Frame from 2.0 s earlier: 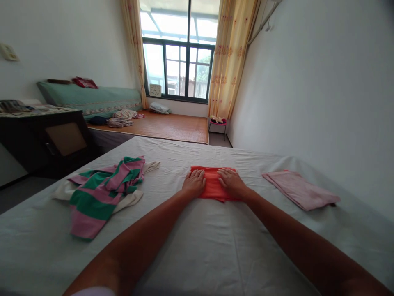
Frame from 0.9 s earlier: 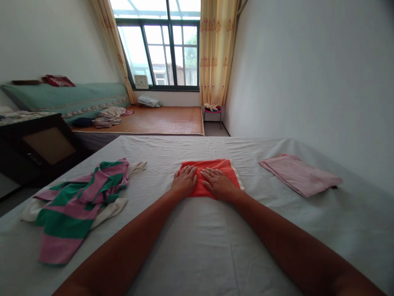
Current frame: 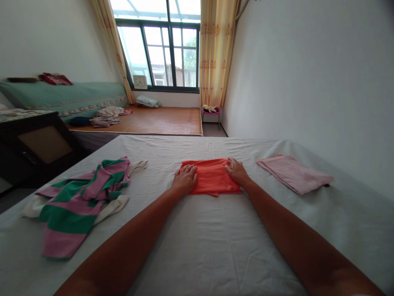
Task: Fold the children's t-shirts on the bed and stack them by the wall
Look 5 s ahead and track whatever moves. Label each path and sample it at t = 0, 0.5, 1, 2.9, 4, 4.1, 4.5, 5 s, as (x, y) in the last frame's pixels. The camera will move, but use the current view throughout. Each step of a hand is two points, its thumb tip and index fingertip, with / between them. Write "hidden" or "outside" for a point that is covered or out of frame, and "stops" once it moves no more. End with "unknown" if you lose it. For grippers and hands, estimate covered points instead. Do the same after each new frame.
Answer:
orange t-shirt: (211, 177) (211, 175) (211, 174) (298, 171) (302, 173) stops
pink and green striped t-shirt: (85, 202) (85, 202) (85, 202) (85, 202) (190, 183) (204, 199) (197, 196) (190, 197)
left hand: (196, 175)/(198, 167) (196, 175)/(198, 167) (196, 175)/(198, 167) (196, 178)/(196, 170) (229, 145)/(229, 134) (237, 153)/(237, 140) (180, 196)/(186, 188) (160, 183)/(161, 180)

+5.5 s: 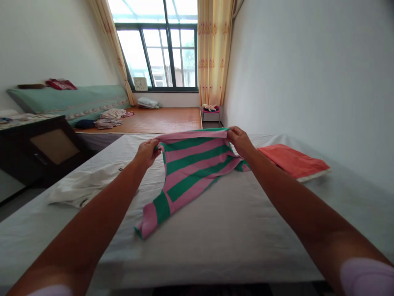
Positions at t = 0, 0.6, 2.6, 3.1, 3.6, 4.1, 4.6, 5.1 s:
pink and green striped t-shirt: (192, 167) (183, 165) (189, 172) (191, 171) (193, 170) (194, 171) (194, 161) (196, 160)
left hand: (161, 141)/(159, 142) (148, 161)/(150, 155) (164, 165)/(168, 162) (163, 166)/(167, 165) (143, 199)/(158, 192) (153, 181)/(156, 179) (165, 161)/(162, 154) (162, 164)/(165, 165)
right hand: (225, 129)/(225, 130) (193, 178)/(186, 175) (208, 149)/(208, 148) (221, 175)/(218, 174) (230, 181)/(222, 182) (228, 175)/(228, 179) (229, 166)/(227, 158) (233, 165)/(228, 164)

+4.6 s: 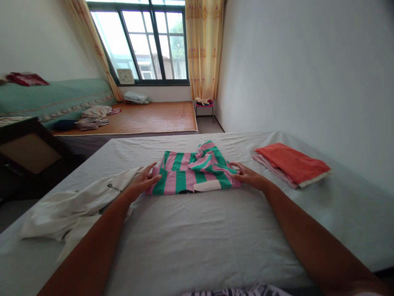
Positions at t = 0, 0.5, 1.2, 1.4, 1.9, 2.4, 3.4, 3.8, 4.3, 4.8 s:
pink and green striped t-shirt: (193, 173) (195, 172) (202, 181) (199, 180) (198, 179) (199, 182) (202, 180) (201, 180) (198, 179) (195, 178)
left hand: (162, 176)/(157, 164) (158, 177)/(161, 176) (160, 191)/(161, 187) (161, 189)/(160, 186) (160, 187)/(161, 185) (158, 189)/(161, 185) (156, 190)/(161, 185) (151, 188)/(155, 182) (215, 191)/(218, 180) (213, 192)/(217, 181)
right hand: (232, 177)/(228, 165) (236, 176)/(230, 173) (238, 166)/(235, 168) (219, 186)/(214, 181) (220, 184)/(214, 181) (224, 165)/(222, 162) (226, 162)/(218, 150) (239, 162)/(234, 159) (232, 164)/(231, 161) (225, 156)/(226, 158)

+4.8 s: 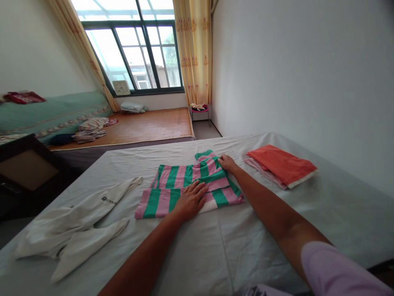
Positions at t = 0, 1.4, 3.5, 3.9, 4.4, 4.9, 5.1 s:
pink and green striped t-shirt: (189, 186) (192, 188) (197, 189) stops
left hand: (205, 199)/(209, 188) (156, 199)/(155, 197) (143, 201)/(146, 203) (152, 196)/(156, 193) (152, 207)/(153, 215) (149, 208)/(145, 211) (136, 205)/(132, 208)
right hand: (218, 161)/(219, 163) (223, 177)/(223, 171) (233, 189)/(223, 184) stops

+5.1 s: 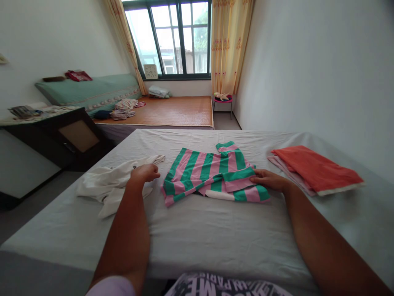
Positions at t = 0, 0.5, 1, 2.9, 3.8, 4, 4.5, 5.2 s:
left hand: (159, 176)/(156, 178) (169, 184)/(165, 185) (175, 188)/(176, 187) (185, 169)/(189, 169) (186, 166)/(192, 167) (176, 168)/(182, 169) (179, 164)/(182, 160) (182, 162)/(186, 161)

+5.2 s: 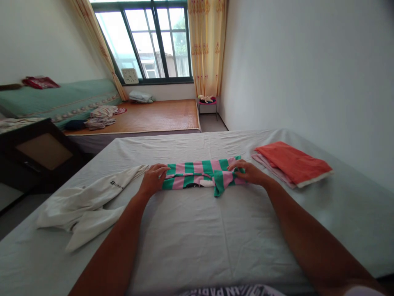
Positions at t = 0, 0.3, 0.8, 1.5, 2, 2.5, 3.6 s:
pink and green striped t-shirt: (200, 175) (200, 175) (202, 173) (200, 173) (202, 174) (191, 175) (207, 170)
left hand: (166, 172)/(171, 170) (172, 176)/(175, 176) (172, 176)/(175, 175) (160, 171)/(156, 168) (167, 175)/(165, 163) (150, 169)/(152, 163) (202, 182)/(205, 171)
right hand: (236, 174)/(228, 171) (227, 184)/(223, 169) (232, 162)/(233, 159) (217, 180)/(212, 171) (214, 179)/(211, 167) (242, 159)/(237, 155) (207, 185)/(207, 171)

